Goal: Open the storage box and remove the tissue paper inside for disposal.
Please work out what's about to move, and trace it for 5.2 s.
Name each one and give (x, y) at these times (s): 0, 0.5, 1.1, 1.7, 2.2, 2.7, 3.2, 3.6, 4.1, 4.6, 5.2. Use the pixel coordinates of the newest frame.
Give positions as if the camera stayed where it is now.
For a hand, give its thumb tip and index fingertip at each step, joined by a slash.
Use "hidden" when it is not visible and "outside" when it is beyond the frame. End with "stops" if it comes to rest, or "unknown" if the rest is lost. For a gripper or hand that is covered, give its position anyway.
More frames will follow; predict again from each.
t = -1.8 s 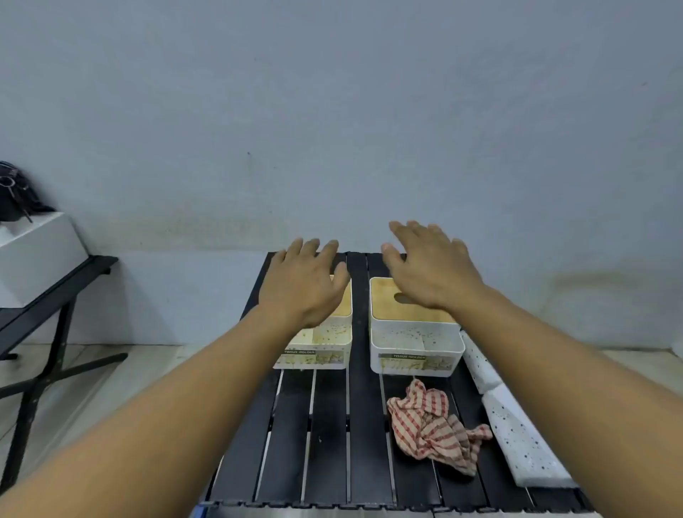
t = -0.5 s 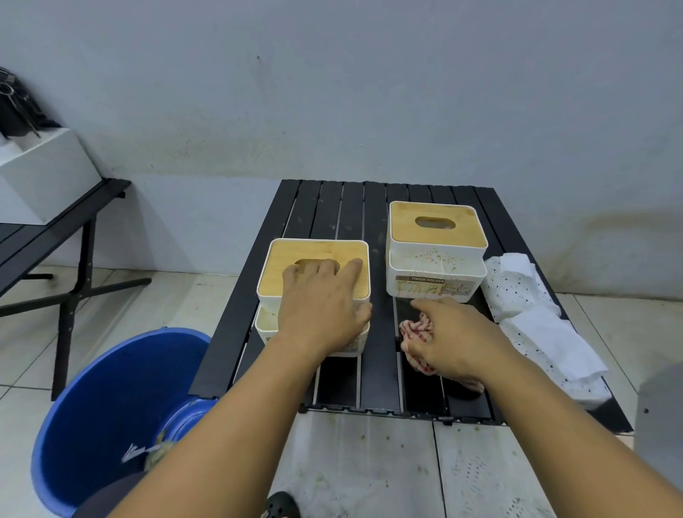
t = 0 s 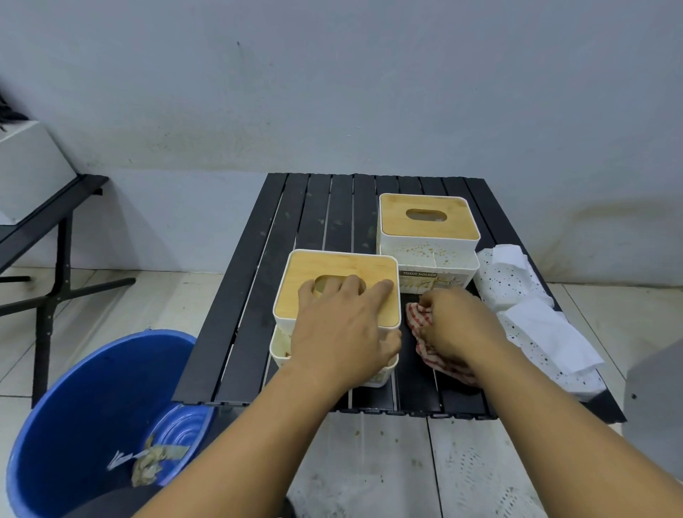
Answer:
white plastic storage box: (335, 336) (346, 339) (359, 326) stops
slotted wooden lid: (338, 284) (347, 283) (352, 258) (238, 258) (271, 308) (256, 307) stops
crumpled dotted tissue paper: hidden hidden hidden (371, 315) (371, 315) (371, 315) (327, 235) (56, 296) (116, 391) (120, 420) (150, 419)
red and white checked cloth: (432, 344) (446, 349) (448, 346) (457, 366) (457, 366) (457, 366) (457, 366) hidden hidden hidden hidden
blue plastic bucket: (112, 425) (112, 425) (112, 425) (112, 425) (112, 425) (112, 425) (112, 425) (112, 425) (127, 429) (118, 418) (97, 424)
left hand: (397, 325)/(386, 282) (420, 306)/(404, 268) (413, 241)/(388, 205) (287, 251)/(250, 258) (289, 283)/(263, 276) (382, 285)/(372, 293) (310, 219)/(321, 221) (32, 312)/(51, 289) (85, 411)/(97, 387) (91, 411)/(110, 390) (142, 312)/(160, 287)
right hand: (422, 327)/(418, 307) (418, 310)/(426, 297) (420, 288)/(427, 282) (422, 305)/(444, 326) (422, 302)/(445, 321) (425, 279)/(448, 317) (408, 218)/(421, 253) (153, 260)/(184, 275) (195, 347)/(193, 343) (197, 344)/(199, 342) (178, 248)/(204, 246)

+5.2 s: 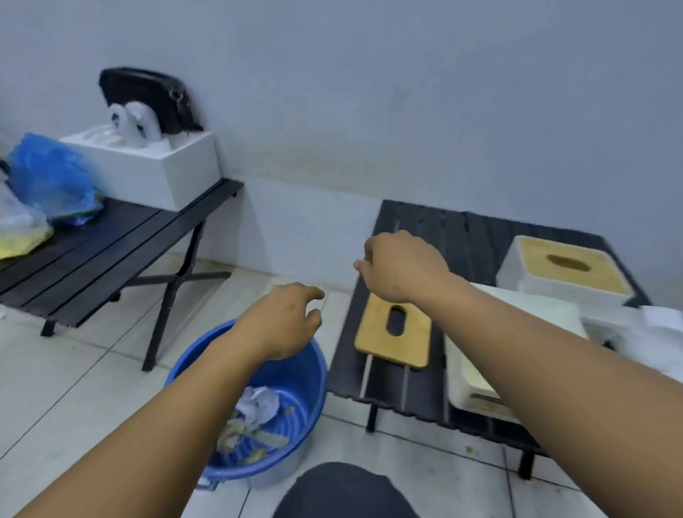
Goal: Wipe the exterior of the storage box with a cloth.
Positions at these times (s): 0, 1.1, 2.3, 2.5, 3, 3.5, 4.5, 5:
white plastic storage box: (512, 347) (444, 329) (468, 338) (470, 340) (471, 352) (469, 326) (470, 345) (489, 353)
red and white checked cloth: hidden (585, 393) (640, 316) (571, 287) (520, 287) (551, 367) (539, 299) (672, 320)
left hand: (315, 305)/(323, 287) (525, 342)/(540, 340) (499, 354)/(515, 348) (499, 350)/(521, 354) (495, 352)/(511, 354) (506, 353)/(527, 360) (496, 350)/(513, 350) (528, 339)/(547, 333)
right hand: (358, 257)/(371, 258) (594, 382)/(569, 356) (608, 282)/(603, 274) (554, 283)/(555, 265) (538, 296)/(494, 263) (592, 380)/(525, 350) (534, 273)/(512, 257) outside/(671, 291)

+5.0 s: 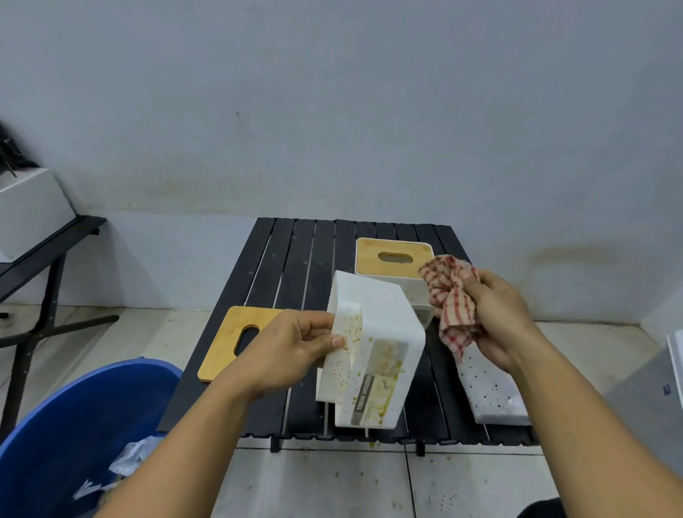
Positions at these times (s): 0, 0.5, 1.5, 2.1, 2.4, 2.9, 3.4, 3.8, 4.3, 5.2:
white plastic storage box: (371, 348) (368, 362) (358, 351) (352, 352) (345, 353) (344, 336) (347, 354) (348, 358) (349, 333) (350, 339)
red and white checked cloth: (450, 299) (341, 293) (395, 288) (344, 286) (329, 289) (339, 374) (335, 289) (317, 303) (323, 365) (424, 312)
left hand: (336, 339)/(353, 330) (331, 364)/(347, 361) (311, 315)/(332, 304) (315, 327)/(317, 296) (310, 328)/(314, 297) (311, 326)/(316, 298) (316, 328)/(326, 299) (320, 332)/(328, 299) (317, 331)/(330, 306) (327, 295)/(315, 277)
right hand: (463, 274)/(452, 273) (356, 307)/(335, 281) (395, 270)/(391, 262) (345, 284)/(339, 260) (336, 289)/(320, 274) (358, 379)/(329, 348) (341, 310)/(341, 266) (325, 299)/(307, 296) (348, 353)/(344, 368) (429, 285)/(420, 276)

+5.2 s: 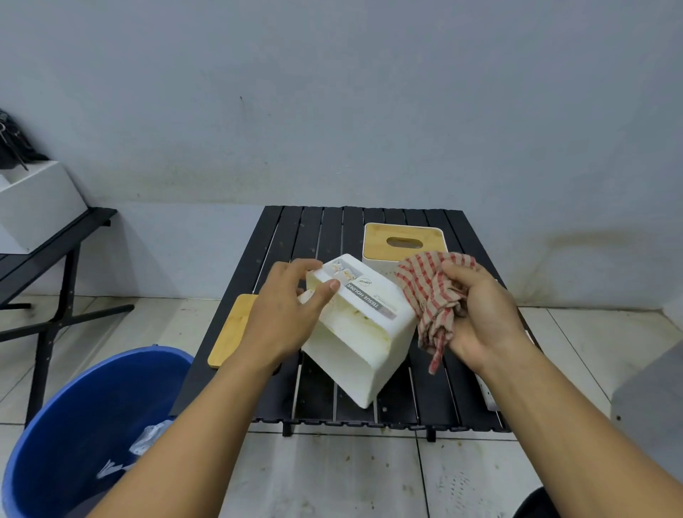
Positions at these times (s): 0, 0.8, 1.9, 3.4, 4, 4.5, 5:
red and white checked cloth: (433, 297) (361, 320) (373, 314) (336, 341) (359, 327) (366, 322) (356, 332)
left hand: (334, 281)/(321, 263) (343, 313)/(329, 281) (347, 310)/(335, 276) (349, 303)/(334, 272) (350, 299)/(334, 271) (346, 304)/(335, 273) (347, 304)/(334, 269)
right hand: (438, 269)/(430, 260) (382, 385)/(372, 336) (397, 344)/(371, 300) (387, 385)/(348, 328) (386, 383)/(365, 336) (399, 361)/(366, 312) (397, 409)/(363, 346)

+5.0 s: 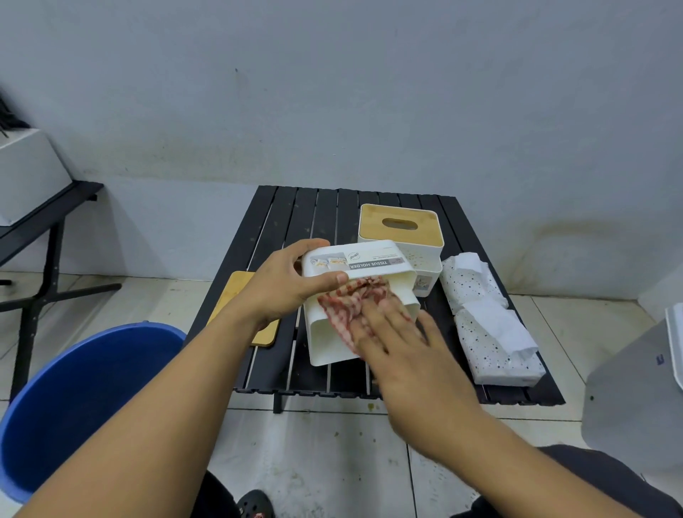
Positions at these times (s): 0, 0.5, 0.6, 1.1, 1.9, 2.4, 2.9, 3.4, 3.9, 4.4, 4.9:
white plastic storage box: (357, 294) (361, 297) (357, 294) (360, 295) (346, 298) (350, 299) (358, 307) (350, 308) (367, 294) (374, 294) (357, 291)
red and white checked cloth: (352, 305) (318, 306) (296, 314) (308, 305) (365, 286) (430, 290) (338, 248) (377, 265) (349, 295) (350, 308) (456, 280)
left hand: (344, 278)/(332, 245) (342, 277)/(335, 249) (341, 276)/(333, 247) (343, 278)/(334, 247) (342, 275)/(332, 245) (332, 283)/(316, 236) (329, 289)/(331, 255) (329, 286)/(328, 251) (333, 287)/(333, 252) (347, 292)/(344, 255) (322, 271)/(310, 224)
right hand: (390, 378)/(359, 319) (313, 349)/(294, 287) (322, 353)/(298, 288) (330, 332)/(307, 272) (379, 309)/(363, 272) (446, 286)/(422, 268) (335, 247)/(339, 243) (378, 277)/(386, 275) (340, 345)/(325, 287) (377, 322)/(339, 301) (476, 281)/(463, 254)

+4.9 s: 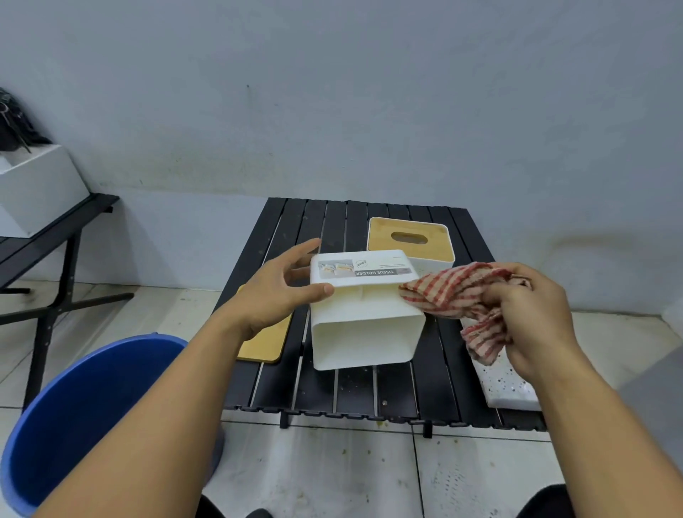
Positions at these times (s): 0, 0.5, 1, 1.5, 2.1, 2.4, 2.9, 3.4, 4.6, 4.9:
white plastic storage box: (365, 310) (363, 305) (353, 301) (371, 317) (368, 336) (364, 337) (365, 320) (356, 332) (360, 325) (367, 331)
red and white checked cloth: (467, 300) (487, 287) (483, 287) (454, 278) (355, 263) (349, 266) (344, 328) (397, 263) (472, 291) (482, 281)
left hand: (329, 288)/(317, 241) (436, 355)/(411, 359) (403, 316)/(404, 337) (335, 273)/(362, 285) (340, 282)/(362, 287) (321, 270)/(369, 286) (312, 264)/(366, 292) (310, 261)/(360, 283) (311, 277)/(348, 305) (332, 349)/(355, 337)
right hand: (488, 301)/(474, 273) (492, 257)/(489, 250) (492, 263)/(482, 250) (456, 268)/(445, 242) (369, 265)/(362, 242) (356, 297)/(335, 260) (385, 359)/(334, 339) (422, 218)/(404, 199) (492, 260)/(463, 254) (515, 254)/(475, 243)

